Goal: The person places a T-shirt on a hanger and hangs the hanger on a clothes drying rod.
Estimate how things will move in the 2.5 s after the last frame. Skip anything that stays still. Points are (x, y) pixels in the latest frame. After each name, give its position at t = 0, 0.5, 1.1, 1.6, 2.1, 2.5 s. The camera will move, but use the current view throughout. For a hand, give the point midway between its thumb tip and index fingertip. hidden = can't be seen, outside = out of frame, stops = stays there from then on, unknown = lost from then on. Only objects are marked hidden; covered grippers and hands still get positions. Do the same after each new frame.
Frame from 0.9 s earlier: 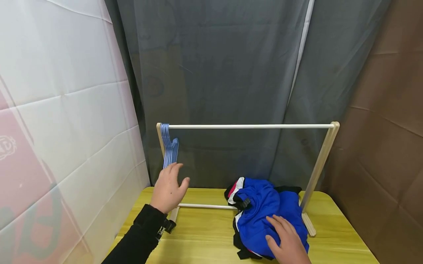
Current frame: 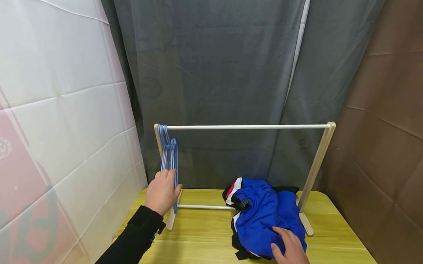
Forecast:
light blue hanger: (173, 163) (173, 163) (175, 159) (182, 159) (198, 152) (219, 168)
left hand: (183, 179) (178, 180) (180, 184) (187, 187) (190, 184) (207, 193)
right hand: (277, 237) (281, 240) (281, 244) (283, 244) (283, 240) (269, 203)

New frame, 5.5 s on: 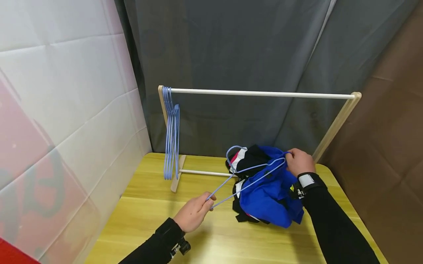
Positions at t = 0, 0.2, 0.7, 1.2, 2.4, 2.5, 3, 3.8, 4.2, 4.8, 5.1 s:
light blue hanger: (241, 177) (242, 174) (251, 172) (250, 175) (253, 168) (257, 169) (263, 166) (271, 166) (277, 169) (281, 170) (282, 170)
left hand: (220, 201) (222, 200) (229, 198) (226, 201) (234, 191) (234, 191) (228, 180) (244, 196) (231, 195) (227, 193) (227, 192)
right hand: (293, 153) (286, 152) (280, 159) (281, 164) (258, 164) (256, 166) (263, 161) (271, 159) (278, 163) (285, 163) (284, 164)

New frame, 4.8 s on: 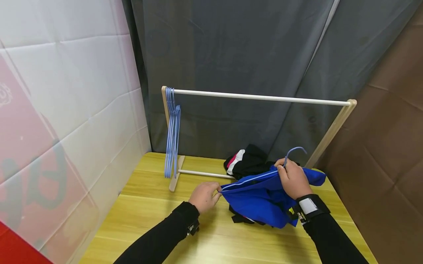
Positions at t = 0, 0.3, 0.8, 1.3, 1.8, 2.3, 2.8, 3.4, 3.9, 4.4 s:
light blue hanger: (279, 172) (279, 172) (274, 170) (264, 168) (269, 168) (271, 166) (274, 164) (287, 147) (315, 138) (320, 138)
blue T-shirt: (268, 195) (267, 195) (266, 194) (261, 191) (262, 190) (270, 190) (272, 188) (279, 184) (296, 179) (304, 172)
left hand: (226, 193) (226, 193) (234, 185) (249, 176) (243, 184) (241, 182) (244, 184) (272, 179) (318, 163) (328, 176)
right hand: (282, 165) (282, 166) (274, 164) (266, 162) (270, 160) (291, 160) (309, 157) (288, 149) (319, 137) (322, 147)

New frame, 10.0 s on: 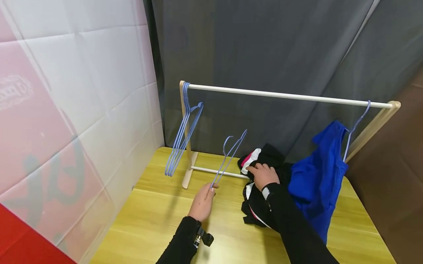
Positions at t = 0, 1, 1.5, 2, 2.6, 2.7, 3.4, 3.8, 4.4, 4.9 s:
light blue hanger: (227, 158) (247, 169) (247, 172) (256, 172) (260, 171) (261, 168) (267, 161) (272, 163) (280, 159) (284, 160)
black T-shirt: (263, 197) (278, 191) (279, 191) (277, 191) (277, 191) (276, 191) (273, 193) (275, 195) stops
left hand: (221, 188) (229, 194) (228, 196) (237, 195) (243, 194) (244, 192) (253, 183) (260, 186) (264, 191) (261, 202)
right hand: (256, 172) (290, 152) (295, 150) (296, 150) (288, 153) (286, 152) (273, 156) (276, 164) (282, 151) (288, 151)

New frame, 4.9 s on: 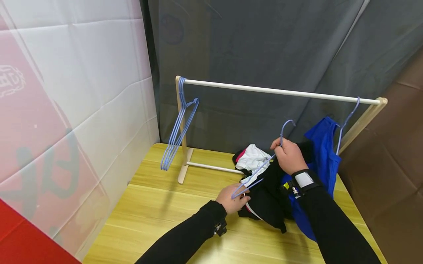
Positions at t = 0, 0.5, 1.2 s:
left hand: (255, 196) (244, 195) (265, 177)
right hand: (281, 146) (289, 149) (272, 154)

